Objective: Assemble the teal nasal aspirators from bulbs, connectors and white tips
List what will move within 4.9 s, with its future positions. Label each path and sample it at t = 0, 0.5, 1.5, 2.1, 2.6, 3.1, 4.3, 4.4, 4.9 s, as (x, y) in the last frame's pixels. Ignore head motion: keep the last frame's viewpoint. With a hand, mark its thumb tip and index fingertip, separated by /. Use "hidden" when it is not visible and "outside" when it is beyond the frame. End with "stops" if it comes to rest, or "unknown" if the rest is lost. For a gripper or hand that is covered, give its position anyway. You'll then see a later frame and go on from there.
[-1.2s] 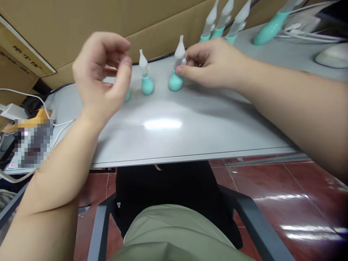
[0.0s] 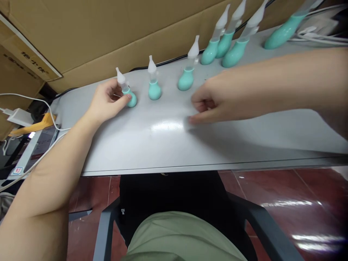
teal bulb: (130, 99) (137, 107) (141, 115) (138, 110) (134, 110) (136, 103) stops
clear connector: (125, 87) (131, 94) (136, 103) (132, 100) (131, 98) (130, 93) (130, 93) (128, 93) (125, 94)
white nozzle tip: (121, 77) (123, 84) (130, 93) (127, 91) (126, 89) (123, 86) (122, 86) (119, 85) (117, 86)
left hand: (131, 96)/(125, 91) (141, 112)/(134, 100) (145, 109)/(140, 96) (136, 101)/(135, 93) (133, 102)/(133, 88) (131, 97)/(131, 86) (142, 94)/(131, 92) (140, 92)/(130, 92) (133, 90)/(129, 93)
right hand: (187, 120)/(206, 106) (138, 122)/(145, 107) (140, 124)/(148, 115) (140, 119)/(145, 112) (133, 116)/(138, 112) (131, 110)/(137, 105) (126, 109)/(139, 110) (126, 110)/(141, 110) (130, 112)/(147, 109)

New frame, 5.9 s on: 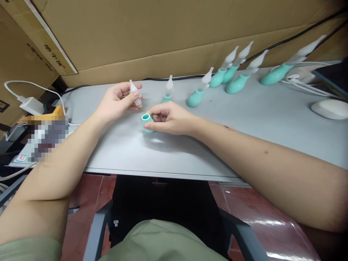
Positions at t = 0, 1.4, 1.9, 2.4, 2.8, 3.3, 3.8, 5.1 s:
teal bulb: (147, 123) (146, 141) stops
clear connector: (138, 101) (149, 113) (147, 117) (144, 110) (145, 106) (146, 108) (146, 108) (142, 111)
white nozzle tip: (133, 88) (154, 103) hidden hidden hidden hidden hidden hidden
left hand: (144, 90)/(141, 90) (152, 124)/(151, 116) (148, 133)/(147, 120) (152, 126)/(141, 113) (160, 123)/(141, 110) (159, 123)/(143, 111) (159, 126)/(144, 111) (153, 126)/(139, 114)
right hand: (142, 128)/(154, 124) (146, 94)/(148, 107) (150, 117)/(144, 118) (145, 112)/(153, 110) (138, 107)/(150, 109) (138, 110)/(153, 112) (141, 107)/(155, 111) (145, 110)/(157, 111)

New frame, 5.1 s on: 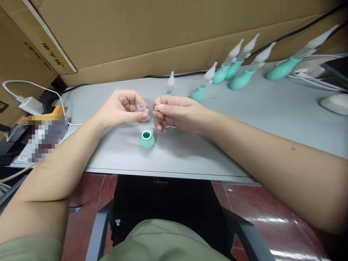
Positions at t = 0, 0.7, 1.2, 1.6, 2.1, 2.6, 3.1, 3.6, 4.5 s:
teal bulb: (147, 140) (147, 140) (150, 124) (147, 105) stops
clear connector: (143, 109) (141, 121) (140, 121) (141, 124) (137, 115) (141, 115) (142, 116) (143, 119) (143, 122)
white nozzle tip: hidden (148, 116) (147, 117) (146, 118) (146, 118) (151, 117) hidden hidden (152, 104)
small clear valve cap: (157, 108) (155, 135) (155, 135) (155, 135) (155, 135) (155, 135) (155, 134) (156, 121) hidden
left hand: (154, 124)/(140, 113) (143, 131)/(141, 123) (141, 131)/(140, 124) (141, 133)/(142, 128) (140, 125)/(139, 118) (144, 126)/(142, 117) (144, 126)/(140, 117) (143, 129)/(144, 112) (154, 115)/(146, 104)
right hand: (146, 108)/(158, 109) (157, 128)/(155, 123) (145, 132)/(149, 122) (148, 110)/(146, 107) (146, 115)/(151, 106) (148, 117)/(155, 116) (159, 134)/(157, 138) (158, 119)/(159, 120) (143, 109)/(156, 99)

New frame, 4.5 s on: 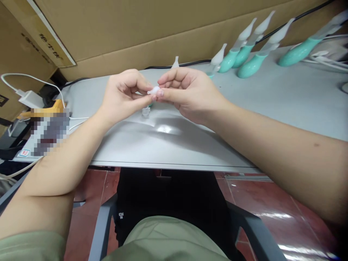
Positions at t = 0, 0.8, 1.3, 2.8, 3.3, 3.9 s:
white nozzle tip: (155, 91) (157, 89) (158, 85) (156, 91) (156, 94) hidden
left hand: (157, 103)/(148, 93) (166, 91)/(159, 92) (165, 84)/(157, 91) (168, 90)/(154, 92) (168, 97)/(153, 96) (143, 123)/(146, 125)
right hand: (146, 94)/(160, 86) (146, 98)/(163, 94) (147, 90)/(155, 89) (144, 93)/(160, 91) (148, 101)/(162, 95) (165, 121)/(160, 127)

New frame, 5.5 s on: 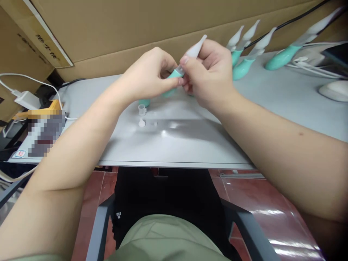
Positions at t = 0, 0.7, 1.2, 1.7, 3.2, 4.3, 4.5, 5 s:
teal bulb: (172, 81) (168, 84) (171, 85) (172, 94) (173, 102) stops
clear connector: (181, 69) (179, 71) (187, 56) (187, 84) (184, 93) (177, 89) (176, 87) (178, 85)
white nozzle tip: (194, 50) (193, 53) (200, 39) (202, 67) (193, 86) (178, 126) stops
left hand: (177, 84)/(170, 88) (171, 88)/(175, 92) (180, 91)/(181, 86) (166, 96)/(172, 91) unknown
right hand: (164, 58)/(188, 64) (165, 56)/(179, 69) (195, 2)/(191, 54) (176, 75)/(191, 81) (188, 81)/(181, 91) (172, 123)/(182, 119) (174, 89)/(192, 91) (173, 83)/(186, 88)

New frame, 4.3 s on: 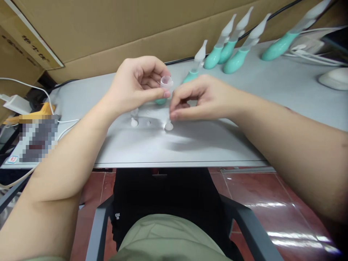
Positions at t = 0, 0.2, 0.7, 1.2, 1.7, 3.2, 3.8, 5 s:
clear connector: (167, 86) (165, 84) (167, 81) (166, 80) (168, 85) (168, 86) (169, 88) (161, 110)
left hand: (173, 92)/(165, 83) (180, 92)/(164, 82) (183, 89)/(164, 84) (169, 89)/(163, 84) (174, 90)/(168, 85) (172, 93)/(165, 86) (175, 99)/(167, 90) (160, 112)/(164, 106)
right hand: (162, 121)/(173, 117) (160, 86)/(181, 87) (159, 80)/(176, 84) (164, 81)/(175, 84) (165, 88)/(180, 91) (164, 84)/(176, 85) (171, 89)/(184, 87) (175, 107)/(170, 106)

